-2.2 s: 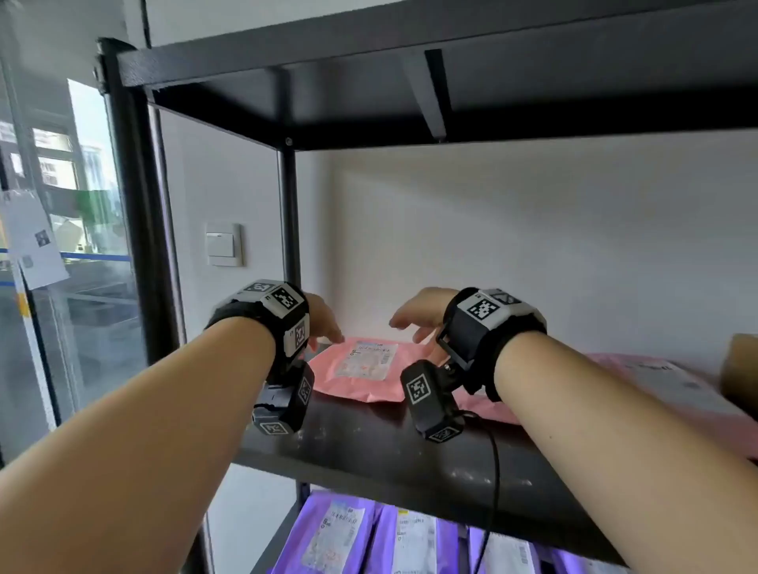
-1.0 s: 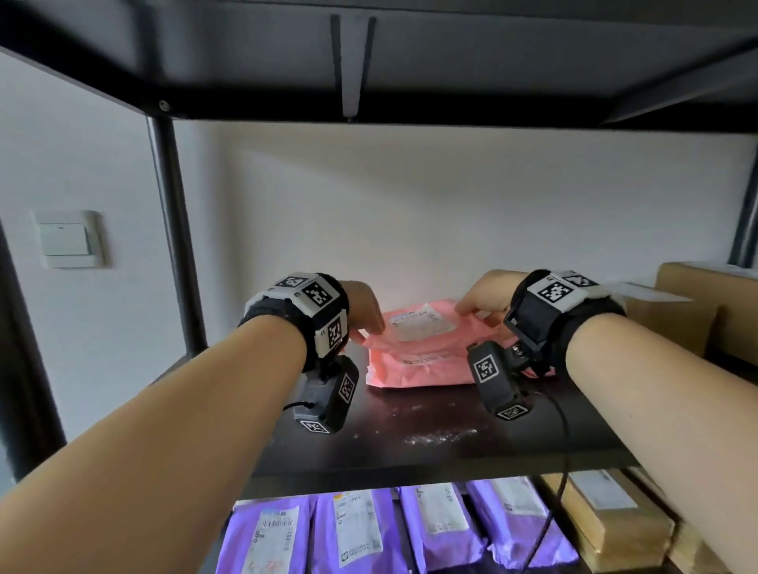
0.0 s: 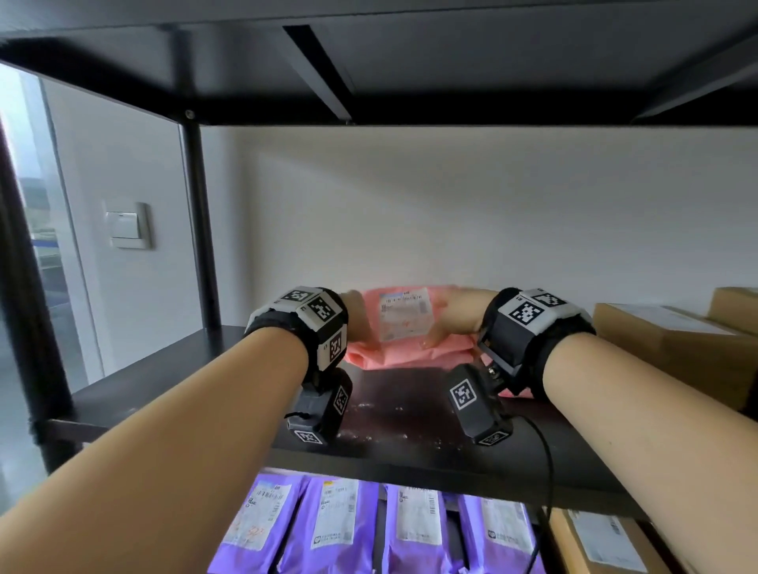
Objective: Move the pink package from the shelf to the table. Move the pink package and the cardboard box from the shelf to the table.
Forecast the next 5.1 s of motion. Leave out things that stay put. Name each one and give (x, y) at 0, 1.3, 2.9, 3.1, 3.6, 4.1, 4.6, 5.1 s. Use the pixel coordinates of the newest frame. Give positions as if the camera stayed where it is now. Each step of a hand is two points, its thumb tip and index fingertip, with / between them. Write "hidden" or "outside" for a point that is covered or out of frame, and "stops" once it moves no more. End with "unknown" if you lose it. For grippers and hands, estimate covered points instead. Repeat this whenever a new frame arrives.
pink mailer with orange writing on label: (405, 324) hidden outside outside outside stops

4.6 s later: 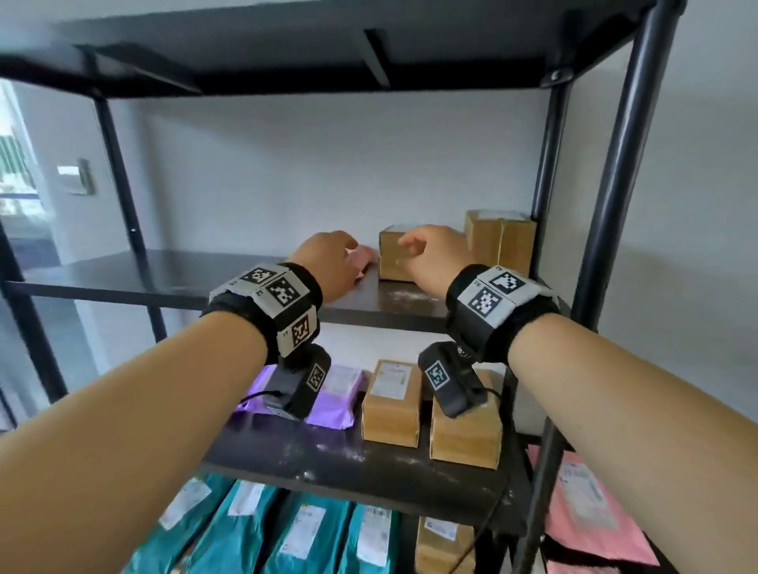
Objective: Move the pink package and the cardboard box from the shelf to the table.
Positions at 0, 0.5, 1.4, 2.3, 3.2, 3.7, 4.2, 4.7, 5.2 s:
pink mailer with barcode label: (361, 257) (361, 257) (339, 245) (430, 217) (562, 439) (616, 471) (555, 497) (559, 490) (578, 495)
left hand: (356, 259)/(357, 244) (318, 243)/(312, 228) (310, 255)/(318, 229) (414, 275)/(410, 224) (564, 544)/(563, 476) (646, 527)/(643, 484) (578, 514)/(583, 488) (581, 508)/(587, 479) (577, 477)/(589, 444)
right hand: (401, 258)/(396, 247) (337, 231)/(348, 232) (325, 252)/(338, 228) (444, 284)/(441, 226) (642, 563)/(603, 481) (697, 543)/(671, 486) (619, 520)/(605, 489) (633, 512)/(624, 477) (628, 479)/(618, 431)

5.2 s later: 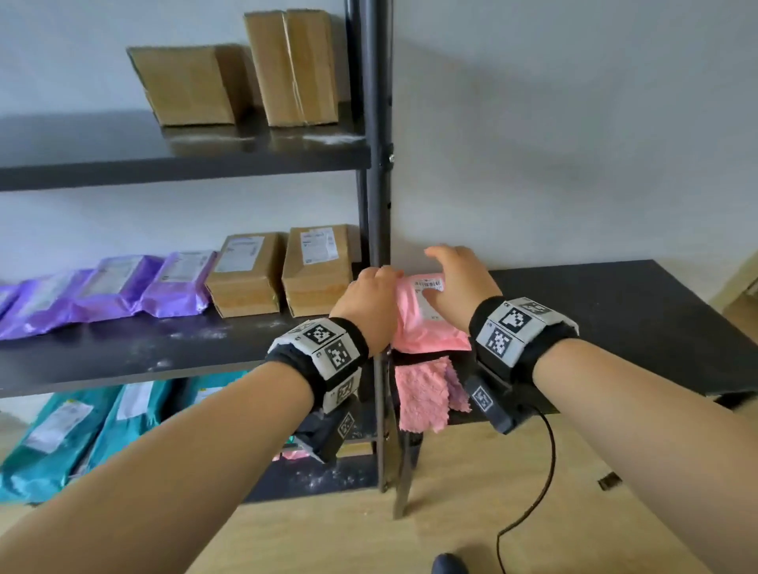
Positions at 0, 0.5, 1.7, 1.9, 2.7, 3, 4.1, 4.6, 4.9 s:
small flat cardboard box: (192, 84) (192, 84) (212, 94) (190, 65) (164, 57) (190, 139) (451, 283) (478, 298) (469, 313)
left hand: (384, 296)/(398, 266) (163, 109)/(179, 69) (168, 83)/(164, 64) (144, 62)/(141, 34) (138, 122)/(67, 5) (141, 209)/(69, 102) (432, 342)/(429, 284) (494, 304)/(486, 277) (486, 311)/(479, 292)
right hand: (427, 287)/(424, 249) (233, 117)/(232, 54) (175, 72)/(201, 38) (152, 53)/(172, 7) (133, 59)/(140, 6) (168, 179)/(162, 110) (457, 322)/(462, 280) (506, 291)/(506, 271) (496, 302)/(494, 285)

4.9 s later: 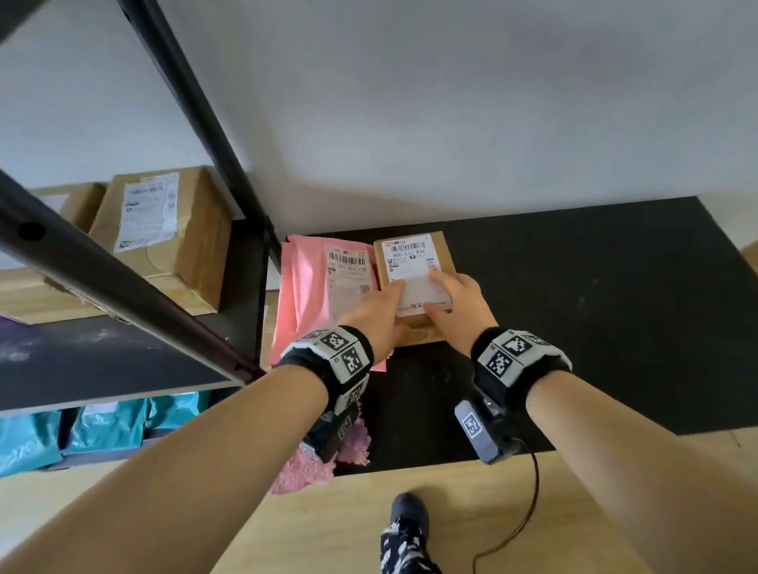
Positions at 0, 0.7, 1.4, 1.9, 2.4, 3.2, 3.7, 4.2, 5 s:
tall taped cardboard box: outside outside outside outside outside hidden hidden hidden (472, 234)
left hand: (406, 322)/(404, 285) (365, 337)/(373, 284) unknown
right hand: (426, 301)/(432, 268) (409, 305)/(422, 269) unknown

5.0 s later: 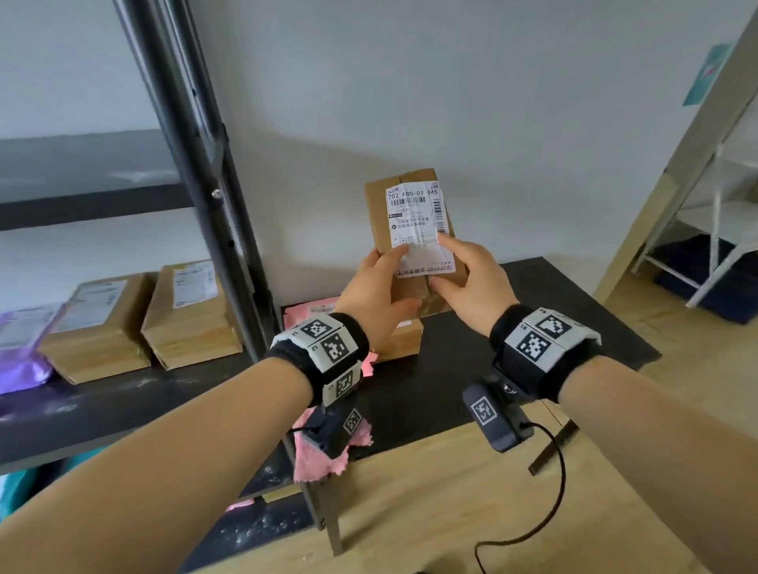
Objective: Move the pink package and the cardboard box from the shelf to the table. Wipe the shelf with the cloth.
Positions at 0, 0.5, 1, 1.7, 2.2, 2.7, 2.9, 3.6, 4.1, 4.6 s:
tall taped cardboard box: (413, 237) (436, 279) (431, 299) stops
pink cleaning cloth: (326, 450) (326, 450) (326, 450) (326, 450) (326, 450) (322, 429) (325, 424) (314, 466) (173, 428) outside
left hand: (415, 298)/(405, 243) (451, 299)/(432, 271) (442, 309)/(428, 290) (423, 304)/(418, 288) (332, 373)/(343, 356) (300, 438)/(308, 415) (297, 450)/(306, 434) (287, 477)/(303, 473) (133, 461)/(152, 429) outside
right hand: (434, 276)/(438, 232) (456, 286)/(454, 264) (450, 302)/(448, 284) (439, 293)/(432, 283) (363, 354)/(352, 345) (330, 421)/(324, 407) (327, 446)/(312, 413) (317, 473)/(308, 456) (176, 446)/(177, 424) outside

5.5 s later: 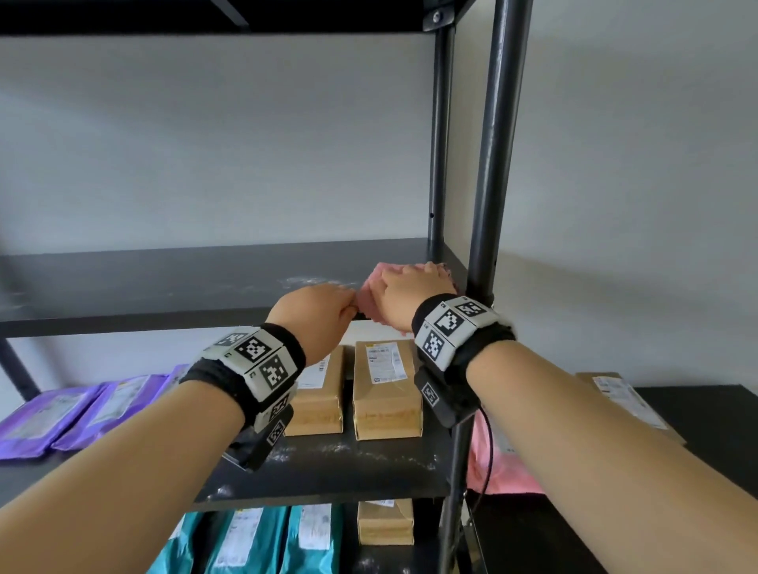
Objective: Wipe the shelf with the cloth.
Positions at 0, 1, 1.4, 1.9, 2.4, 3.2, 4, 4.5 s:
pink cleaning cloth: (391, 290) (371, 287) (319, 298) (276, 298) (274, 290) (232, 303) (260, 311) (350, 290)
left hand: (354, 296)/(356, 308) (280, 293)/(285, 302) (251, 299)/(233, 310) (214, 306)/(234, 302) (164, 314)/(199, 303) (159, 310)/(203, 288) (164, 305)/(205, 293) (292, 269)/(305, 266)
right hand: (383, 288)/(393, 289) (361, 278)/(374, 284) (310, 285)/(314, 290) (272, 289)/(273, 316) (273, 286)/(276, 305) (239, 300)/(231, 294) (249, 291)/(256, 284) (340, 292)/(339, 306)

